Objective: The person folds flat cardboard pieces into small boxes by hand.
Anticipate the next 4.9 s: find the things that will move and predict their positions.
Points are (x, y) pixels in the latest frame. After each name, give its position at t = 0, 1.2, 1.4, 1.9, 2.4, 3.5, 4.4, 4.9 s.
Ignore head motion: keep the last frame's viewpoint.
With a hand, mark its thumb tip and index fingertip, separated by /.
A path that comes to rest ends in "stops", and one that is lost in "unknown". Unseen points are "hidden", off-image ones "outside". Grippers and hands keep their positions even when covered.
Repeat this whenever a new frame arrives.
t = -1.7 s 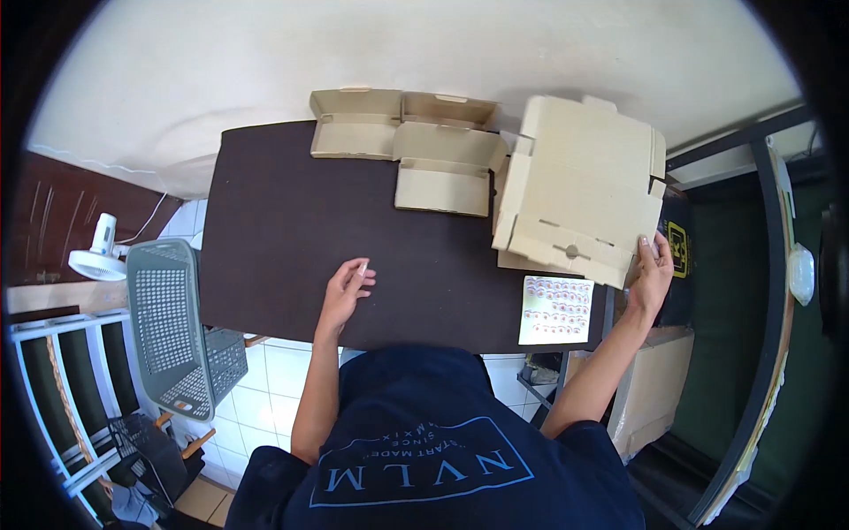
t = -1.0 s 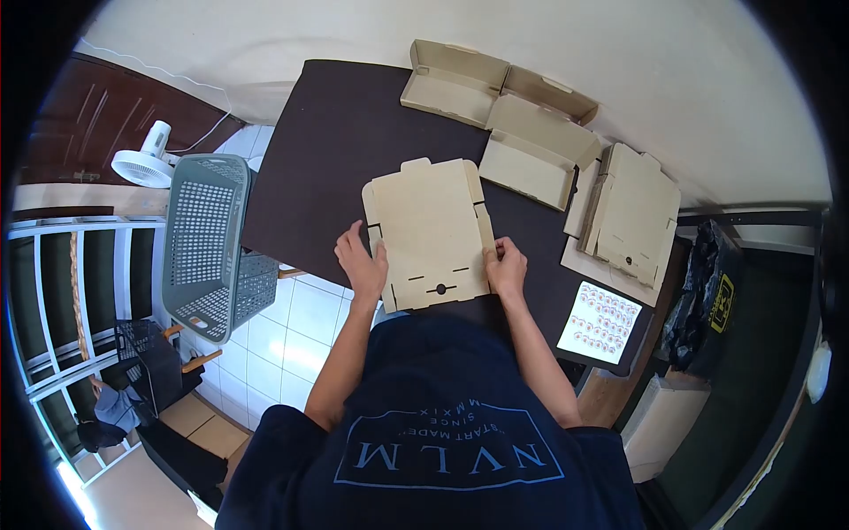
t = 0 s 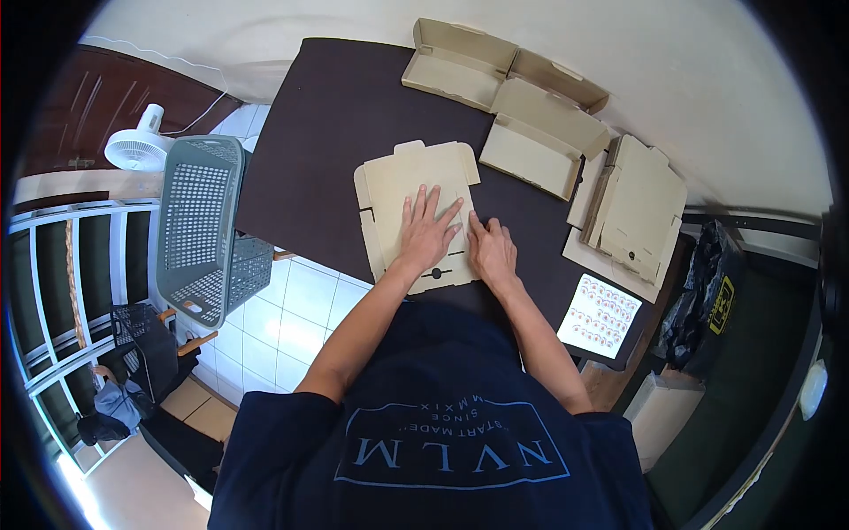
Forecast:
left hand: (457, 228)/(461, 199) (451, 237)/(451, 211) (467, 235)/(468, 205) (468, 237)/(471, 205) (469, 236)/(471, 206) (435, 226)/(435, 207) (383, 243)/(378, 223) (387, 281)/(384, 264)
right hand: (472, 235)/(474, 214) (500, 240)/(513, 215) (487, 218)/(489, 186) (486, 218)/(480, 204) (508, 257)/(504, 230) (486, 247)/(487, 236) (406, 233)/(382, 216) (405, 231)/(382, 216)

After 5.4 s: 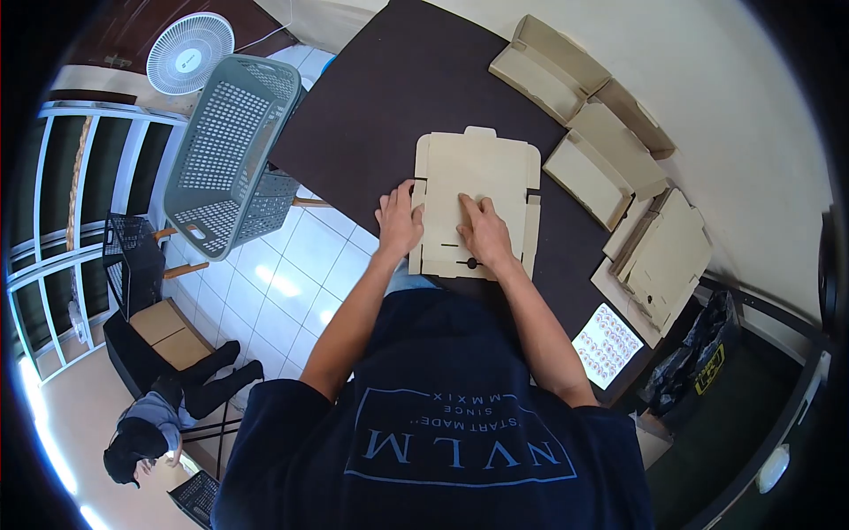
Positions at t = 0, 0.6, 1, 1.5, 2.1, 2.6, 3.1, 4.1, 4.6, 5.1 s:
left hand: (418, 209)/(412, 184) (414, 219)/(418, 196) (402, 272)/(417, 250) (419, 236)/(393, 218) (445, 273)/(430, 250) (449, 280)/(440, 250) (438, 256)/(421, 237) (433, 263)/(421, 236) (442, 249)/(439, 233) (465, 242)/(444, 205)
right hand: (462, 230)/(464, 195) (463, 229)/(464, 195) (462, 228)/(464, 196) (463, 228)/(465, 195) (484, 277)/(486, 245) (499, 261)/(498, 256) (455, 256)/(469, 228) (509, 268)/(528, 236) (521, 256)/(520, 236) (491, 243)/(515, 209)

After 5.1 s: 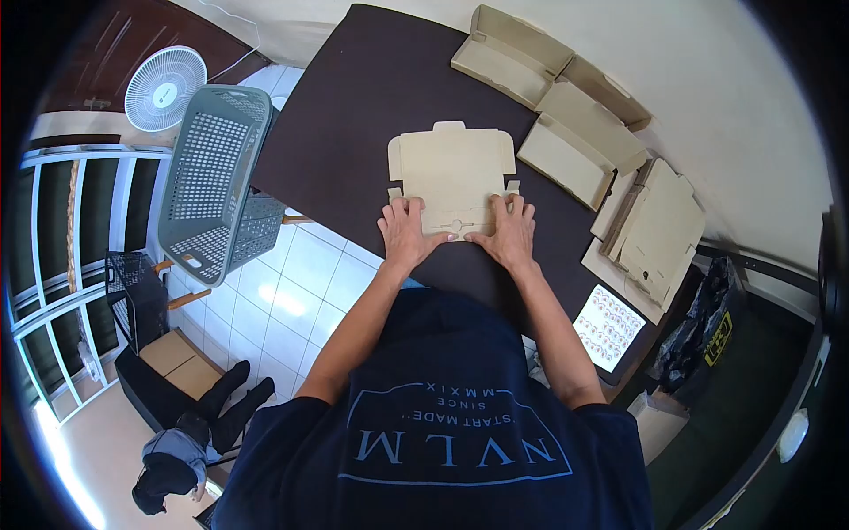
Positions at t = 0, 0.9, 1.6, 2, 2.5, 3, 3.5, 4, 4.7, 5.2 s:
flat brown cardboard box blank: (454, 195) (453, 194) (454, 199) (454, 198) (458, 210) (457, 228) (458, 230) (455, 229) (458, 218) (460, 219)
left hand: (447, 240)/(422, 206) (428, 242)/(416, 201) (424, 216)/(419, 203) (411, 175)/(397, 171) (407, 200)/(406, 185) (408, 265)/(418, 219) (421, 249)/(417, 216) (422, 248)/(417, 214) (433, 199)/(423, 175) (425, 198)/(420, 172)
right hand: (473, 238)/(493, 200) (498, 236)/(514, 203) (495, 230)/(498, 229) (496, 184)/(510, 173) (515, 207)/(509, 187) (433, 210)/(441, 187) (429, 234)/(441, 197) (480, 228)/(497, 195) (450, 200)/(450, 176) (414, 209)/(431, 175)

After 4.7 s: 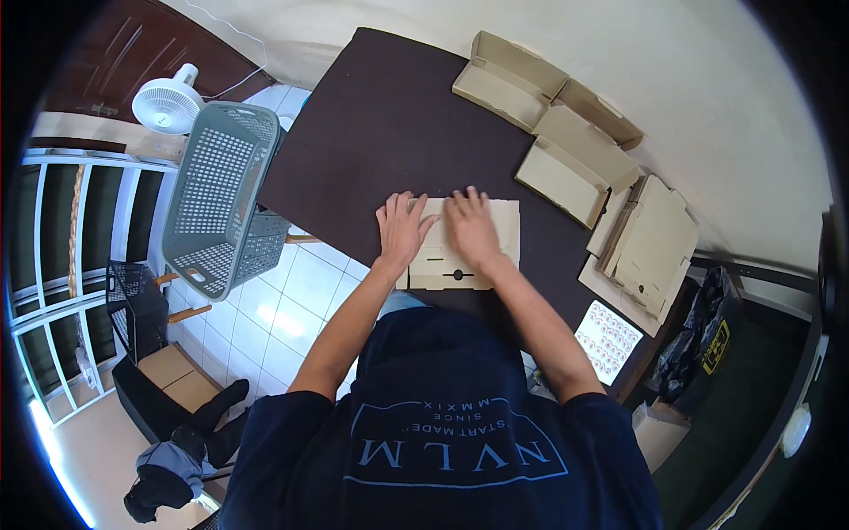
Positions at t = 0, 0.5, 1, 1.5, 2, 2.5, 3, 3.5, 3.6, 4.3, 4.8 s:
left hand: (435, 220)/(425, 197) (428, 219)/(423, 194) (428, 217)/(423, 195) (426, 223)/(407, 206) (416, 194)/(406, 193) (479, 207)/(491, 186) (478, 207)/(489, 187) (476, 211)/(486, 189) (453, 201)/(451, 178) (417, 203)/(402, 181) (419, 208)/(405, 192)
right hand: (452, 221)/(451, 198) (417, 229)/(434, 197) (486, 229)/(506, 201) (497, 229)/(515, 221) (510, 203)/(518, 207) (484, 219)/(498, 189) (485, 225)/(498, 196) (493, 231)/(503, 216) (498, 226)/(505, 215) (448, 237)/(443, 209) unknown

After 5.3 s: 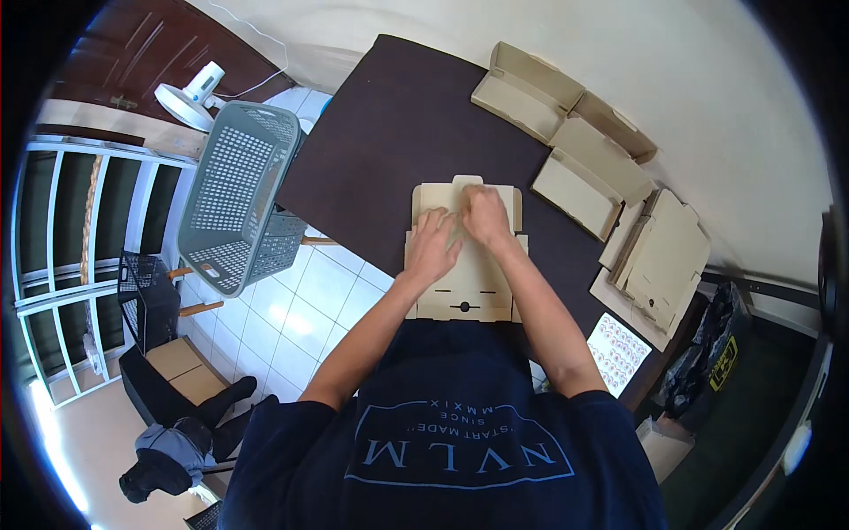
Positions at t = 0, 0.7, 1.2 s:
left hand: (460, 239)/(453, 216) (461, 248)/(444, 207) (394, 234)/(394, 216)
right hand: (470, 215)/(465, 189) (466, 212)/(470, 187) (533, 241)/(537, 218)

